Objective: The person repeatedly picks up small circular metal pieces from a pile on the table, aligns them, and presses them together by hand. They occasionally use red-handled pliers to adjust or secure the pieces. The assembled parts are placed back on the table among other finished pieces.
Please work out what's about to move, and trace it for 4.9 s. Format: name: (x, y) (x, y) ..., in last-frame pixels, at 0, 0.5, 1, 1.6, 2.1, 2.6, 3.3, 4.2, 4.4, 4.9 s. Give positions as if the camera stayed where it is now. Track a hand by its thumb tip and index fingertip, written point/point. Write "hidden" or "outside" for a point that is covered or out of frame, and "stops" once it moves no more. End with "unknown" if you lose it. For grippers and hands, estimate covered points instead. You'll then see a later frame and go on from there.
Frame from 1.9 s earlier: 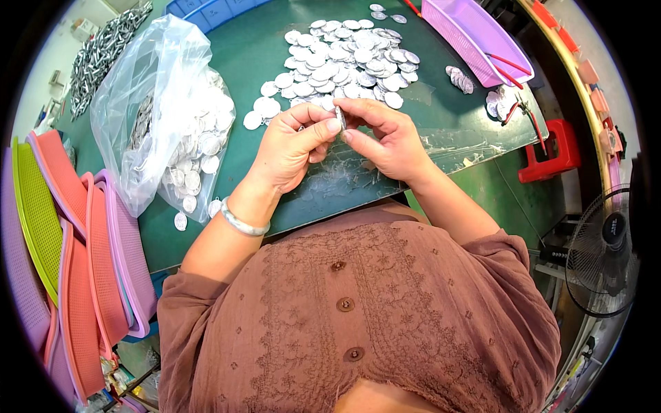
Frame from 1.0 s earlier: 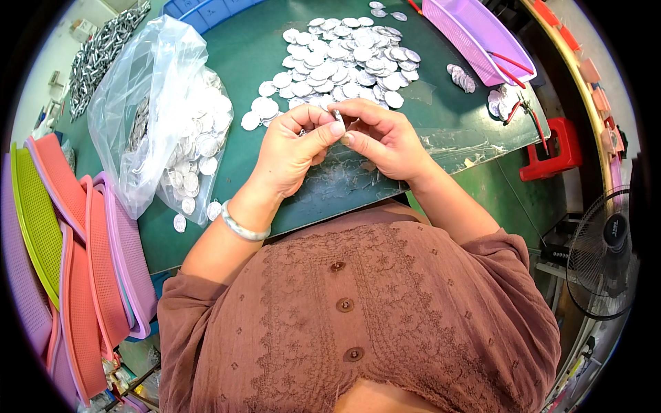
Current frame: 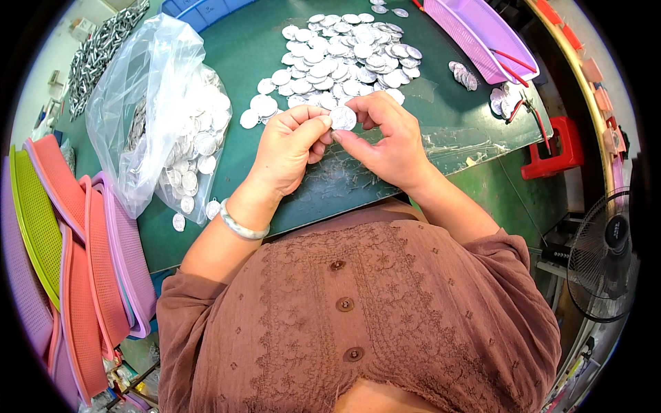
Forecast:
round silver metal pendant: (343, 118) (340, 117) (289, 107) hidden hidden hidden hidden hidden hidden hidden
round silver metal pendant: hidden hidden hidden hidden (363, 94) (331, 106) (326, 112) (307, 115) (303, 114) (301, 115)
left hand: (326, 117)/(331, 120) (324, 116)/(328, 117) (274, 89)/(294, 88) (146, 73)/(145, 63) (318, 112)/(322, 106) (319, 117)/(323, 107) (311, 111)/(318, 108) (291, 98)/(318, 96) (286, 96)/(317, 93) (283, 97)/(315, 96)
right hand: (343, 134)/(353, 108) (340, 135)/(350, 107) (365, 107)/(363, 92) (364, 96)/(358, 78) (364, 100)/(366, 88) (341, 114)/(342, 106) (345, 107)/(339, 103) (341, 124)/(335, 112) (355, 128)/(354, 110) (355, 130)/(352, 112)

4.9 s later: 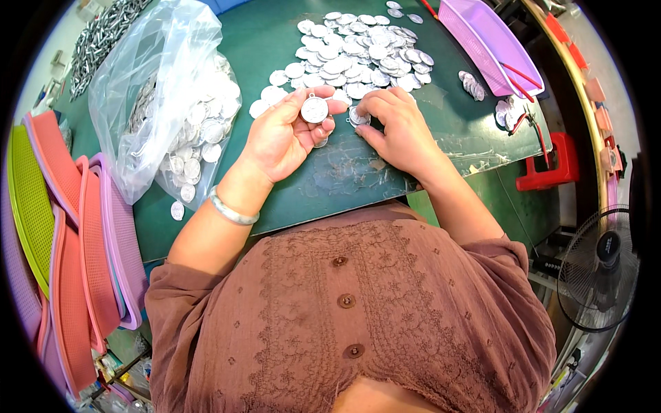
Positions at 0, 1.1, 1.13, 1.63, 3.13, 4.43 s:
red-handled pliers: (528, 120) (528, 120) (528, 120) (528, 120) (527, 124) (426, 137)
round silver metal pendant: (359, 115) (343, 108) (344, 107) (346, 109) (339, 118) (329, 118)
left hand: (297, 89)/(330, 92) (333, 118)/(335, 121) (334, 118)/(335, 120) (338, 123)/(337, 124) (333, 110)/(335, 117) (330, 115)/(331, 119)
right hand: (365, 130)/(364, 112) (362, 118)/(365, 82) (362, 117)/(365, 81) (363, 115)/(364, 82) (518, 119)/(535, 122) (461, 145)/(450, 93)

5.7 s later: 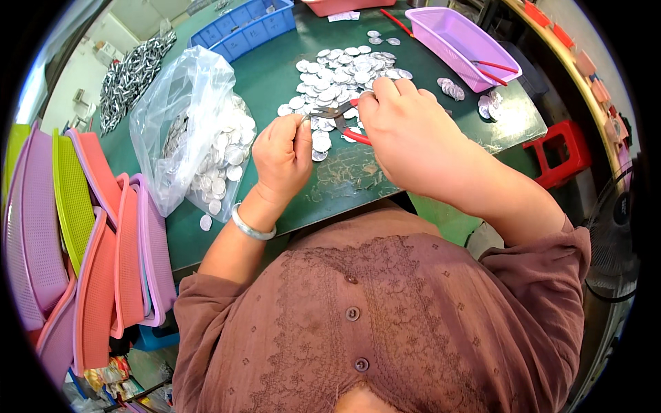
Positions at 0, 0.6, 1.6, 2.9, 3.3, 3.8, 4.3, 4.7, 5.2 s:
red-handled pliers: (347, 117) (335, 116) (406, 140) (403, 127) stops
round silver metal pendant: (305, 121) (291, 118) (328, 118) (459, 114) (494, 110) hidden hidden hidden hidden
round silver metal pendant: (351, 134) (351, 134) (351, 134) (351, 134) (351, 134) (351, 134) (356, 136) (339, 129) (333, 124)
left hand: (308, 121)/(306, 124) (292, 119)/(290, 123) (320, 117)/(325, 117) (324, 122)/(333, 120) (311, 109)/(319, 107) (305, 117)/(314, 113) (319, 126)/(326, 121) (328, 128)/(334, 132) (323, 124)/(330, 130)
right hand: (390, 134)/(382, 114) (360, 136)/(362, 121) (407, 163)/(405, 126) (470, 119)/(467, 120) (496, 108)/(498, 109) (366, 141)/(367, 132) (363, 139)/(365, 129) (348, 123)/(350, 123) (349, 118)/(346, 122)

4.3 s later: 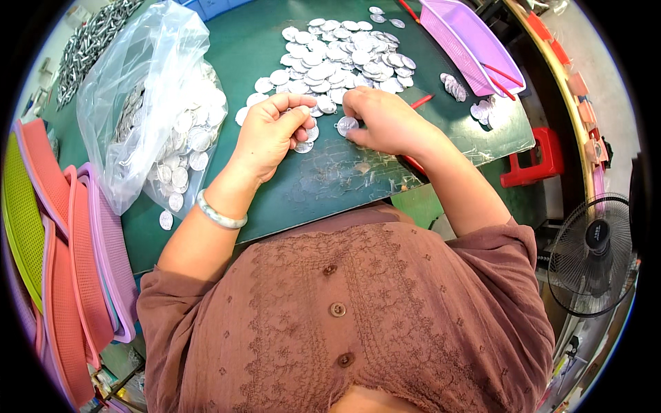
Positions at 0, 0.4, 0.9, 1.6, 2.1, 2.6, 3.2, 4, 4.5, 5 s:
round silver metal pendant: hidden hidden hidden hidden hidden hidden (307, 126) (309, 141) hidden hidden
round silver metal pendant: (347, 126) (332, 118) (327, 113) (330, 105) (330, 104) (322, 104) (317, 107) (310, 137) hidden hidden
round silver metal pendant: hidden hidden hidden hidden hidden hidden (360, 108) (344, 112) (329, 107) (331, 117)
left hand: (307, 110)/(314, 105) (317, 115)/(323, 119) (313, 110)/(319, 118) (317, 113)/(323, 117) (319, 115)/(325, 120) (318, 109)/(336, 99) (298, 99)/(330, 101) (323, 121)/(331, 115) (319, 113)/(322, 115) (319, 112)/(324, 118)
right hand: (353, 128)/(357, 118) (343, 111)/(345, 111) (347, 107)/(341, 110) (348, 106)/(345, 108) (349, 105)/(344, 106) (339, 116)/(336, 111) (370, 111)/(369, 98) (358, 112)/(357, 110) (345, 111)/(343, 110) (346, 121)/(341, 114)

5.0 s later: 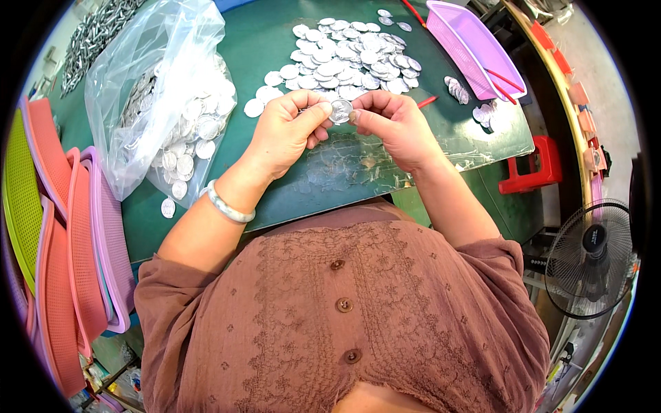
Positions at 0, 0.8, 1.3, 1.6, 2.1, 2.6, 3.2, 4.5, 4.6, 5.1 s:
round silver metal pendant: (340, 112) (341, 107) (339, 99) (341, 96) (328, 96) (312, 113) (310, 125) (313, 123) (315, 124) (309, 118)
round silver metal pendant: hidden hidden hidden hidden hidden hidden (355, 86) (332, 97) (328, 101) (322, 100)
left hand: (329, 106)/(333, 112) (324, 105)/(331, 102) (319, 99)/(326, 95) (316, 98)/(328, 93) (320, 102)/(335, 95) (314, 98)/(325, 97) (322, 103)/(330, 100) (317, 98)/(331, 94) (317, 98)/(336, 98) (305, 91)/(333, 98)
right hand: (354, 116)/(349, 110) (357, 108)/(352, 108) (355, 104)/(351, 103) (358, 100)/(355, 98) (344, 111)/(340, 103) (382, 94)/(382, 82) (363, 84)/(362, 84) (341, 104)/(339, 101) (335, 108)/(335, 103) (352, 108)/(352, 103)

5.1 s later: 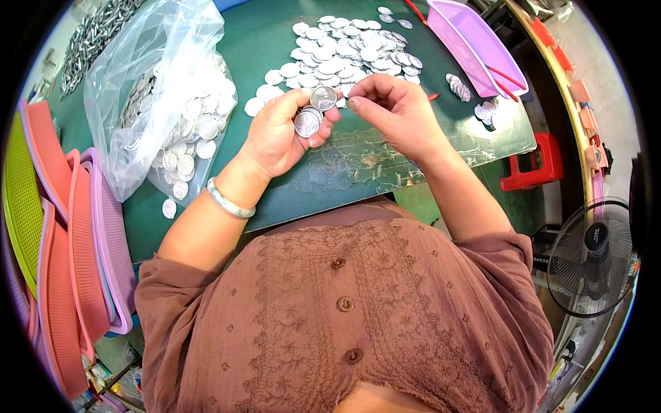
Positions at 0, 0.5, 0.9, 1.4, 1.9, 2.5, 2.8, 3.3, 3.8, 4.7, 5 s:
red-handled pliers: (420, 114) (410, 132) (441, 136) (534, 126) (514, 112) stops
round silver metal pendant: (307, 124) (306, 126) (299, 122) (223, 103) hidden hidden hidden hidden hidden hidden hidden
round silver metal pendant: (308, 121) (308, 122) (300, 122) (223, 102) hidden hidden hidden hidden hidden hidden hidden
round silver metal pendant: (311, 117) (312, 117) (301, 119) (225, 101) hidden hidden hidden hidden hidden hidden hidden
round silver metal pendant: (323, 98) (322, 102) (304, 118) (226, 99) hidden hidden hidden hidden hidden hidden hidden
round silver metal pendant: hidden hidden hidden hidden hidden hidden hidden (315, 72) (306, 79) (304, 85) (300, 85)
left hand: (306, 89)/(335, 96) (306, 92)/(330, 104) (298, 92)/(311, 105) (232, 73)/(243, 66) (116, 72)/(122, 59) (285, 130)/(271, 83) (323, 136)/(310, 91) (307, 89)/(306, 85) (291, 81)/(296, 83) (290, 84)/(309, 74) (285, 87)/(305, 76)
right hand: (354, 106)/(354, 101) (416, 154)/(421, 142) (446, 156)/(453, 157) (534, 130)/(536, 133) (510, 107)/(512, 105) (382, 103)/(377, 87) (341, 110)/(324, 93) (322, 66)/(319, 70) (324, 72)/(313, 78) (327, 77)/(324, 71) (333, 97)/(325, 79)

